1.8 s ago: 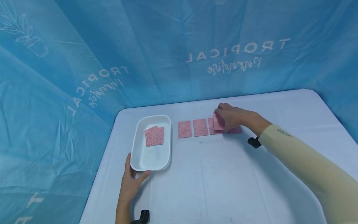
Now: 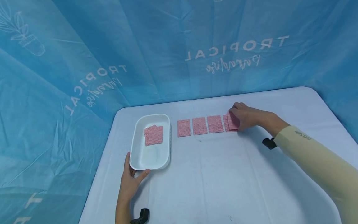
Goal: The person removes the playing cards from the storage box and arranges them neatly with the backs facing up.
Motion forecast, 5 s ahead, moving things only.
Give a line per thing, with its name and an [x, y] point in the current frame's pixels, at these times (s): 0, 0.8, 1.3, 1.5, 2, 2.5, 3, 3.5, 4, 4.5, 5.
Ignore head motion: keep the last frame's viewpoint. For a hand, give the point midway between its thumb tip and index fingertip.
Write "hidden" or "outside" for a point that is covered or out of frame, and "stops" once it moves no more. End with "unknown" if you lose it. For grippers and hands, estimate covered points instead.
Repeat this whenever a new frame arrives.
red-backed playing card: [233, 121] [241, 121] [243, 122] [244, 121] [245, 122] stops
right hand: [235, 122] [243, 121] [244, 123] [245, 123] [247, 123] [246, 122] [237, 115] [226, 116] [210, 115] [192, 117] [184, 121]

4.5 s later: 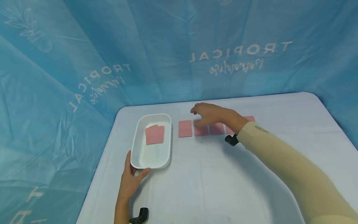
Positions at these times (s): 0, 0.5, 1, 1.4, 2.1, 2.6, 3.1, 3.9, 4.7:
right hand: [194, 118] [186, 122] [176, 127] [167, 130] [160, 137] [158, 138] stops

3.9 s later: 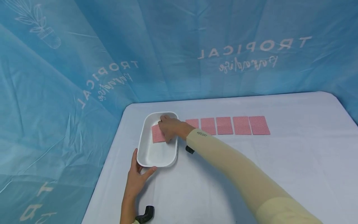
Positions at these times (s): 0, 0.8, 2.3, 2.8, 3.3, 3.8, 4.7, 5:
red-backed playing card: [161, 133] [160, 135] [163, 130] [167, 128] [177, 127] [186, 128] [200, 127] [208, 126]
right hand: [165, 134] [163, 136] [163, 131] [168, 128] [177, 128] [186, 127] [200, 127] [208, 126]

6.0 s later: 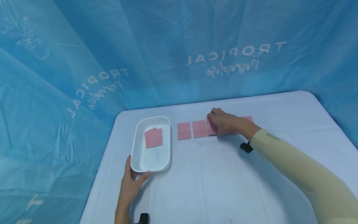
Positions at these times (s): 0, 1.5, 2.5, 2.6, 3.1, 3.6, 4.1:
red-backed playing card: [213, 126] [226, 123] [246, 123] [247, 123] [255, 123] [261, 123] [262, 123]
right hand: [214, 127] [228, 123] [247, 124] [248, 124] [256, 125] [262, 125] [262, 124]

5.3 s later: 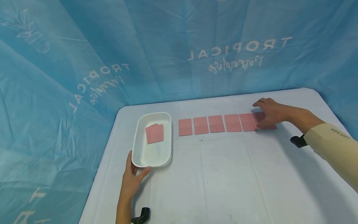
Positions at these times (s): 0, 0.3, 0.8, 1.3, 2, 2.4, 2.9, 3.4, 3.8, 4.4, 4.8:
right hand: [255, 117] [246, 114] [228, 115] [207, 120] [195, 123] [187, 123] [173, 127] [162, 128] [157, 130] stops

